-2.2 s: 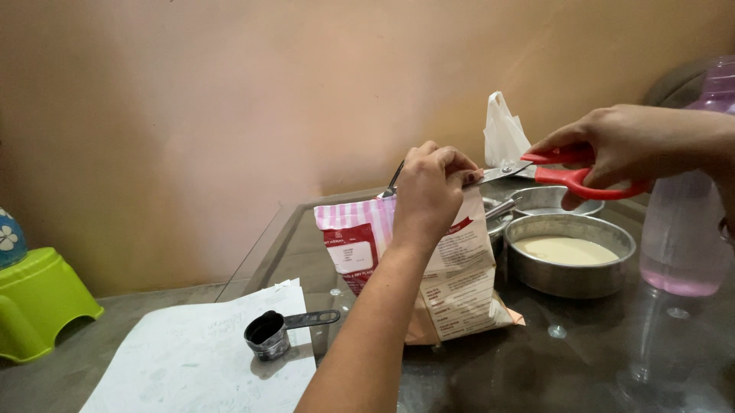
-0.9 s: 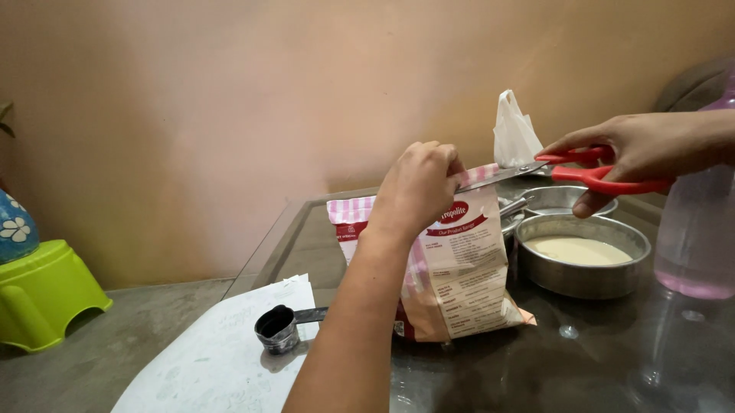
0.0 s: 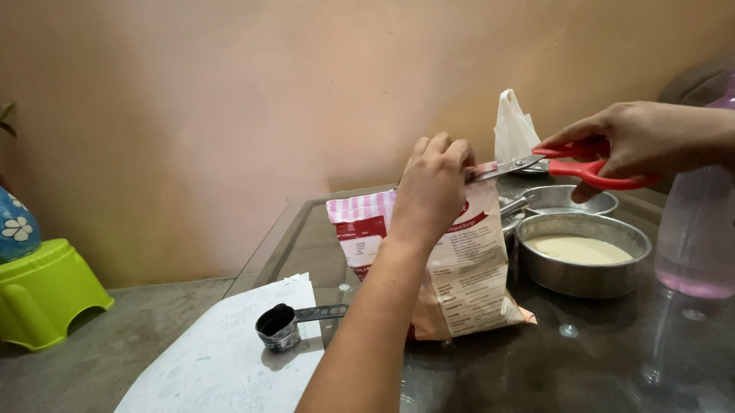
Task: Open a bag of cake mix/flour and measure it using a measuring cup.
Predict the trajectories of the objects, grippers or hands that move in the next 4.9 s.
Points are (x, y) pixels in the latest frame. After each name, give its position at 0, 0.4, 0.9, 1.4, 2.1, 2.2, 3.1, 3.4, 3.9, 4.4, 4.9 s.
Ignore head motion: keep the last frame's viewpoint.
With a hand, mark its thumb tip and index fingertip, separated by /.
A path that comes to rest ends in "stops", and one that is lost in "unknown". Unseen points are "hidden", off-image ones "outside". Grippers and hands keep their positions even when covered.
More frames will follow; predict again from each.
red-handled scissors: (551, 162) (543, 166) (540, 169) (581, 160) (576, 157) (576, 157) (543, 163) (539, 161) (539, 166) (562, 167) (539, 168)
left hand: (461, 168)/(465, 166) (468, 169)/(477, 168) (469, 169)/(475, 168) (422, 184)/(428, 180) (446, 184)/(452, 173) (447, 181)/(454, 172) (457, 172)/(461, 149) (450, 169)/(453, 150) (462, 169)/(463, 163) (460, 168)/(463, 160) (456, 172)/(461, 162)
right hand: (572, 208)/(550, 151) (560, 215)/(538, 157) (559, 221)/(535, 161) (610, 202)/(582, 154) (608, 196)/(578, 150) (608, 194)/(579, 149) (566, 206)/(551, 144) (561, 206)/(548, 153) (559, 219)/(539, 150) (589, 213)/(571, 164) (561, 219)/(540, 156)

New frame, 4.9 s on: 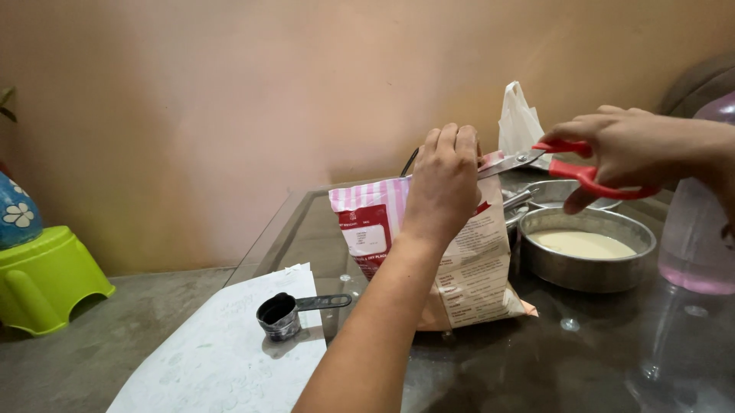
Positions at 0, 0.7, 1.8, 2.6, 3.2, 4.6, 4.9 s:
red-handled scissors: (549, 158) (612, 147) (600, 147) (583, 151) (571, 154) (601, 151) (589, 152)
left hand: (465, 161)/(470, 151) (482, 157)/(480, 154) (455, 167)/(460, 163) (455, 164)/(467, 156) (461, 157)/(469, 157) (478, 153)/(475, 149) (481, 156)/(475, 152)
right hand: (571, 210)/(550, 146) (637, 195)/(614, 140) (628, 193)/(605, 144) (612, 193)/(592, 145) (602, 199)/(576, 148) (641, 190)/(606, 148) (628, 191)/(598, 145)

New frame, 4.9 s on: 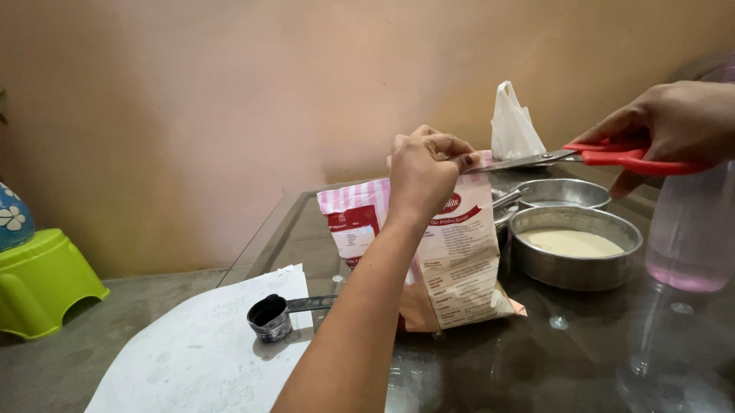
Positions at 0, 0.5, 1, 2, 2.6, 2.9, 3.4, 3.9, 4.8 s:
red-handled scissors: (582, 155) (548, 158) (535, 158) (517, 167) (523, 167) (535, 168) (542, 153) (556, 150) (518, 156)
left hand: (476, 158)/(470, 154) (480, 153)/(477, 153) (474, 152)/(474, 152) (455, 157)/(463, 158) (467, 163)/(454, 158) (454, 168)/(456, 164) (450, 164)/(456, 159) (470, 157)/(470, 154) (463, 157)/(477, 151)
right hand: (620, 193)/(590, 147) (566, 210)/(545, 156) (558, 210)/(534, 156) (523, 228)/(511, 154) (525, 225)/(518, 153) (551, 228)/(535, 162) (568, 185)/(549, 156) (587, 196)/(572, 162) (529, 204)/(506, 162)

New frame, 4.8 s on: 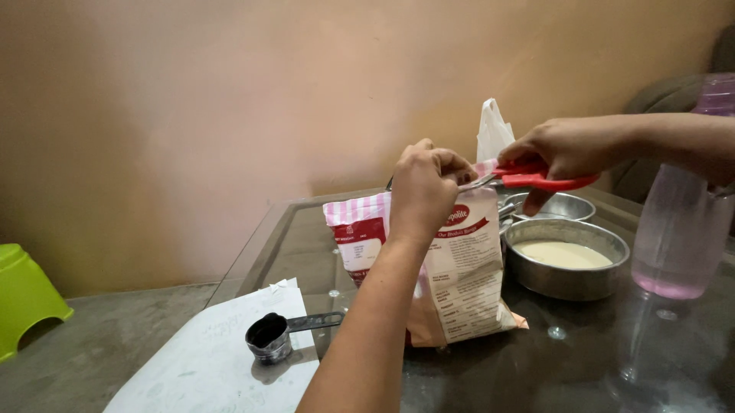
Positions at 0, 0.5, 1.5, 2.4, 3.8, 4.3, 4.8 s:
red-handled scissors: (508, 177) (466, 188) (417, 213) (377, 203) (363, 127) (290, 140) (265, 171)
pink striped plastic strip: hidden (470, 166) (439, 136) (406, 124) (319, 133) (276, 204) (179, 252)
left hand: (456, 178)/(470, 172) (458, 164)/(462, 156) (441, 127)/(443, 119) (412, 109)/(409, 102) (316, 119)/(310, 125) (301, 147)/(301, 157) (266, 142)/(213, 190)
right hand: (520, 223)/(496, 181) (485, 231)/(470, 202) (425, 235)/(429, 214) (380, 217)/(380, 201) (357, 157)/(370, 124) (321, 180)/(322, 166) (286, 171)/(279, 175)

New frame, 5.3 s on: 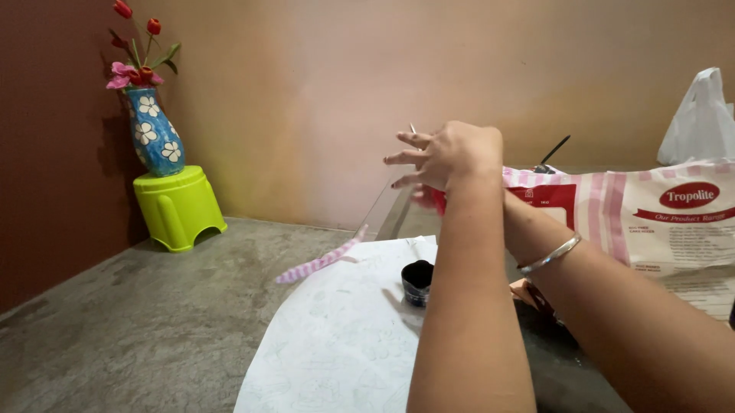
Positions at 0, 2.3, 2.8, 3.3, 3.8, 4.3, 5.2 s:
red-handled scissors: (425, 166) (501, 280) stops
black measuring cup: (418, 283) (418, 283) (426, 207) (417, 259) (421, 288) stops
left hand: (475, 129)/(416, 132) (503, 195)/(488, 206) (490, 130)/(476, 141) (509, 143)/(512, 139) (536, 167)/(542, 163) (574, 68)/(553, 70) (589, 39)/(579, 41)
right hand: (404, 165)/(387, 144) (430, 230)/(432, 229) (464, 199)/(456, 199) (459, 225)/(467, 237) (487, 253)/(468, 240) (564, 99)/(566, 97) (594, 59)/(562, 73)

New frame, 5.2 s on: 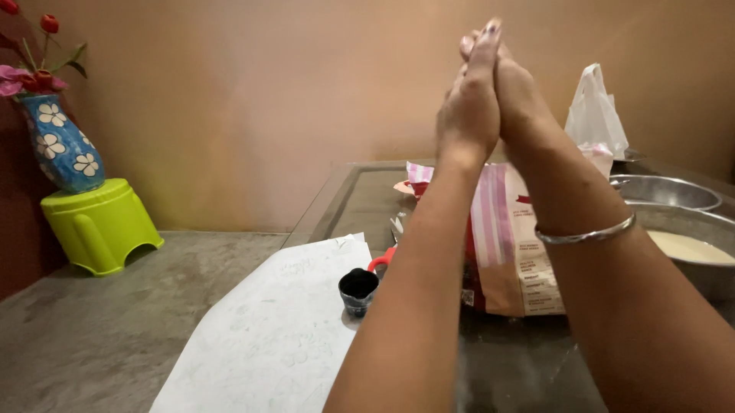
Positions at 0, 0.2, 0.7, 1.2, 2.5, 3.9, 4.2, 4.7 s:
black measuring cup: (358, 291) (358, 291) (358, 291) (358, 291) (360, 276) (366, 285) (369, 282) (372, 282)
left hand: (483, 32)/(482, 35) (483, 96)/(465, 123) (488, 126)/(448, 154) (469, 106)/(450, 117) (431, 288)/(400, 261) (431, 277)/(429, 268) (431, 284)/(430, 270) (432, 277)/(431, 273)
right hand: (495, 51)/(469, 65) (471, 106)/(484, 113) (477, 148)/(492, 155) (471, 124)/(464, 111) (533, 246)/(536, 204) (557, 213)/(616, 157) (554, 216)/(565, 206) (560, 224)/(548, 222)

